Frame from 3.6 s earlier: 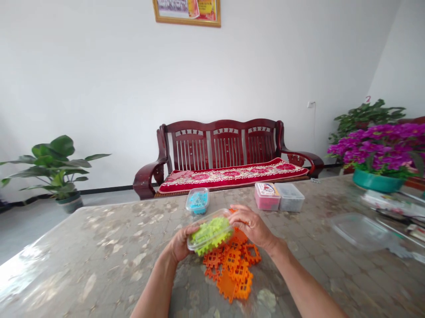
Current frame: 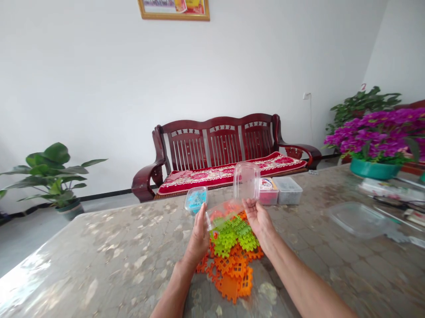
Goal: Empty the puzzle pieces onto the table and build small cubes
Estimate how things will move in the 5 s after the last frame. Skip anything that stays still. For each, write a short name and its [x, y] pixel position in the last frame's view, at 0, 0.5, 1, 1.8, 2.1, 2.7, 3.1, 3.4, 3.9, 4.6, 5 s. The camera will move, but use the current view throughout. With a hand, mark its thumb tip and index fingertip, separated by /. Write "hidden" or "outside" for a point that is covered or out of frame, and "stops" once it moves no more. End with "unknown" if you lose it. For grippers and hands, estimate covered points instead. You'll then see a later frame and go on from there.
clear hinged plastic container: [224, 213] [221, 211] [217, 214] [217, 211] [227, 209] [380, 255] [414, 253] [424, 258] [393, 247] stops
left hand: [211, 227]/[205, 206] [207, 219]/[194, 206] [198, 213]/[205, 216] [204, 216]/[201, 207] [217, 215]/[214, 206] [200, 221]/[196, 215] [200, 225]/[198, 218] [200, 225]/[197, 218] [199, 224]/[197, 219] [199, 202]/[182, 199] [210, 202]/[191, 195]
right hand: [255, 199]/[257, 202] [259, 193]/[259, 196] [239, 219]/[233, 219] [236, 215]/[236, 206] [243, 207]/[241, 203] [409, 250]/[397, 244] outside outside outside [261, 223]/[257, 214] [261, 222]/[255, 216]

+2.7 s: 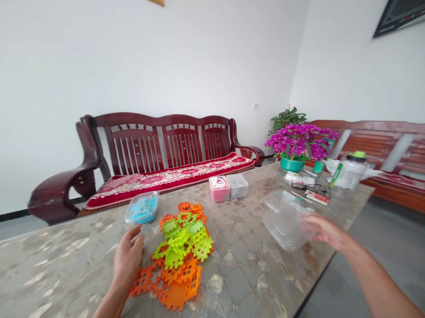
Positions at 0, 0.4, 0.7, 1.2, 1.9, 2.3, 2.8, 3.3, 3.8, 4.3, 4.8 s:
clear hinged plastic container: [289, 226] [305, 219] [310, 221] [295, 218] stops
clear hinged plastic container: [142, 208] [142, 208] [142, 208] [142, 208] [142, 208] [144, 205] [159, 214] [174, 232] [171, 235] stops
bunch of blue puzzle pieces: [143, 210] [143, 210] [143, 210] [143, 210] [143, 210] [145, 206] [160, 215] [176, 235] [171, 238] stops
left hand: [145, 233]/[141, 227] [145, 238]/[143, 230] [145, 238]/[143, 230] [144, 236]/[142, 231] [145, 210]/[121, 211] [160, 208]/[135, 204] [151, 220]/[152, 208] [158, 250]/[171, 217] [153, 252]/[159, 217] [154, 252]/[160, 221] [158, 252]/[160, 219]
right hand: [304, 218]/[300, 215] [319, 217]/[320, 217] [318, 216]/[321, 214] [317, 212]/[331, 206] [214, 220]/[211, 213] [214, 220]/[209, 215] [213, 220]/[207, 216] [202, 222]/[196, 213] [193, 235]/[186, 228] [191, 241]/[181, 232] [189, 233]/[182, 236]

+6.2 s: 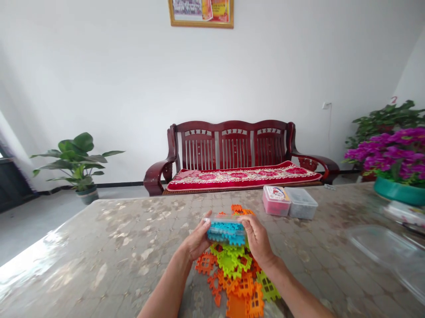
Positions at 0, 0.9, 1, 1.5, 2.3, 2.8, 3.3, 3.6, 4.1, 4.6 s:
clear hinged plastic container: [226, 230] [226, 214] [228, 214] [243, 217] [234, 221] [233, 221] [232, 223] [239, 225] [284, 236] [330, 222]
bunch of blue puzzle pieces: [226, 232] [222, 214] [224, 214] [244, 225] [246, 236] stops
left hand: [211, 219]/[210, 211] [221, 227]/[207, 201] [221, 229]/[212, 204] [222, 234]/[223, 219] [209, 212]/[197, 196] [216, 216]/[215, 207] [214, 218]/[213, 205] [219, 220]/[218, 205] [242, 228]/[239, 214] [212, 218]/[210, 212]
right hand: [245, 222]/[239, 224] [270, 209]/[263, 211] [269, 209]/[262, 212] [270, 212]/[262, 213] [272, 212]/[262, 210] [249, 233]/[242, 229] [257, 222]/[249, 228] [257, 215]/[251, 208] [291, 224]/[283, 215] [335, 213]/[334, 212]

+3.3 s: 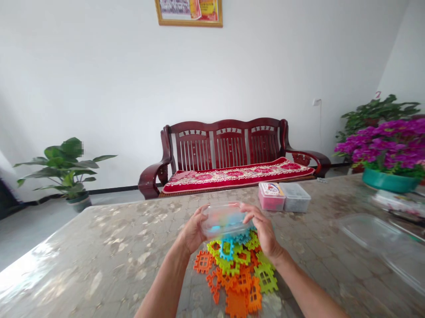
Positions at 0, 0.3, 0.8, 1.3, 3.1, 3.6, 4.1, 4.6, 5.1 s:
clear hinged plastic container: [225, 220] [232, 221] [278, 229] [322, 213] outside stops
bunch of green puzzle pieces: [238, 257] [238, 257] [238, 257] [238, 257] [238, 257] [238, 252] [231, 246] [232, 251] [229, 250]
bunch of blue puzzle pieces: [232, 233] [232, 233] [232, 233] [232, 233] [232, 233] [231, 221] [222, 220] [224, 222] [215, 226]
pile of orange puzzle pieces: [233, 284] [233, 284] [233, 284] [233, 284] [233, 284] [233, 284] [233, 284] [233, 284] [242, 269]
left hand: [210, 217]/[209, 204] [216, 219]/[214, 204] [238, 225]/[234, 211] [209, 217]/[206, 211] [238, 245]/[237, 220] [219, 238]/[224, 227] [206, 219]/[203, 215] [222, 230]/[221, 219] [257, 316]/[264, 267]
right hand: [252, 218]/[245, 224] [252, 211]/[246, 205] [285, 218]/[277, 209] [327, 205]/[326, 204] unknown

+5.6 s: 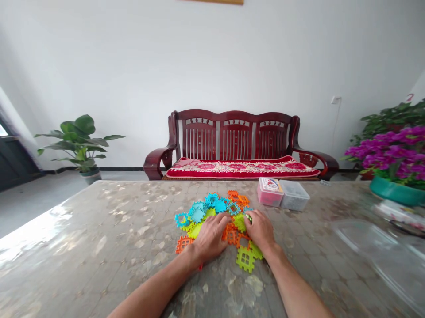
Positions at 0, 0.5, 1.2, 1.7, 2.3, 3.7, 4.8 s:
small plastic box with labeled lid: [270, 192] [270, 192] [270, 192] [267, 190] [266, 190] [254, 194] [251, 203]
bunch of green puzzle pieces: [224, 231] [237, 234] stops
bunch of blue puzzle pieces: [209, 208] [209, 208] [200, 202] stops
pile of orange puzzle pieces: [223, 236] [217, 234] [220, 230] [216, 228] stops
bunch of red puzzle pieces: [270, 198] [270, 198] [270, 198] [264, 196] [262, 196] [253, 200] [249, 209]
left hand: [222, 237]/[233, 224] [213, 204]/[212, 193] [218, 233]/[219, 215] [208, 220]/[212, 217] [206, 219]/[209, 220] [208, 225]/[215, 225] [246, 220]/[242, 184]
right hand: [247, 217]/[245, 215] [251, 207]/[246, 199] [263, 200]/[261, 191] [266, 191]/[263, 189] [261, 190]/[260, 189] [257, 181]/[258, 178] [259, 207]/[252, 199]

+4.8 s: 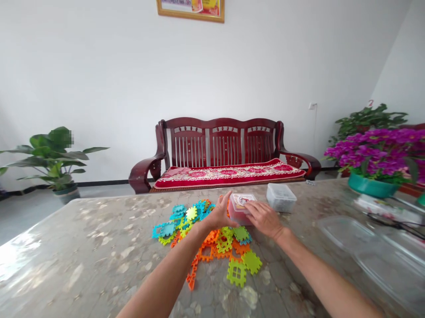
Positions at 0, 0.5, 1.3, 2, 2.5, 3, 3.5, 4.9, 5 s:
small plastic box with labeled lid: [242, 209] [245, 206] [247, 209] [247, 207] [249, 210] [253, 211] [226, 197] [217, 191] [223, 190]
bunch of red puzzle pieces: [240, 216] [243, 214] [247, 217] [245, 215] [247, 211] [251, 212] [226, 197] [212, 233] [212, 233]
left hand: [238, 228]/[232, 191] [241, 217]/[238, 192] [244, 218]/[239, 195] [245, 216]/[239, 196] [246, 221]/[239, 191] [251, 225]/[240, 189] unknown
right hand: [250, 213]/[243, 205] [246, 211]/[239, 201] [259, 214]/[264, 211] [251, 205]/[253, 212] [260, 207]/[259, 204] unknown

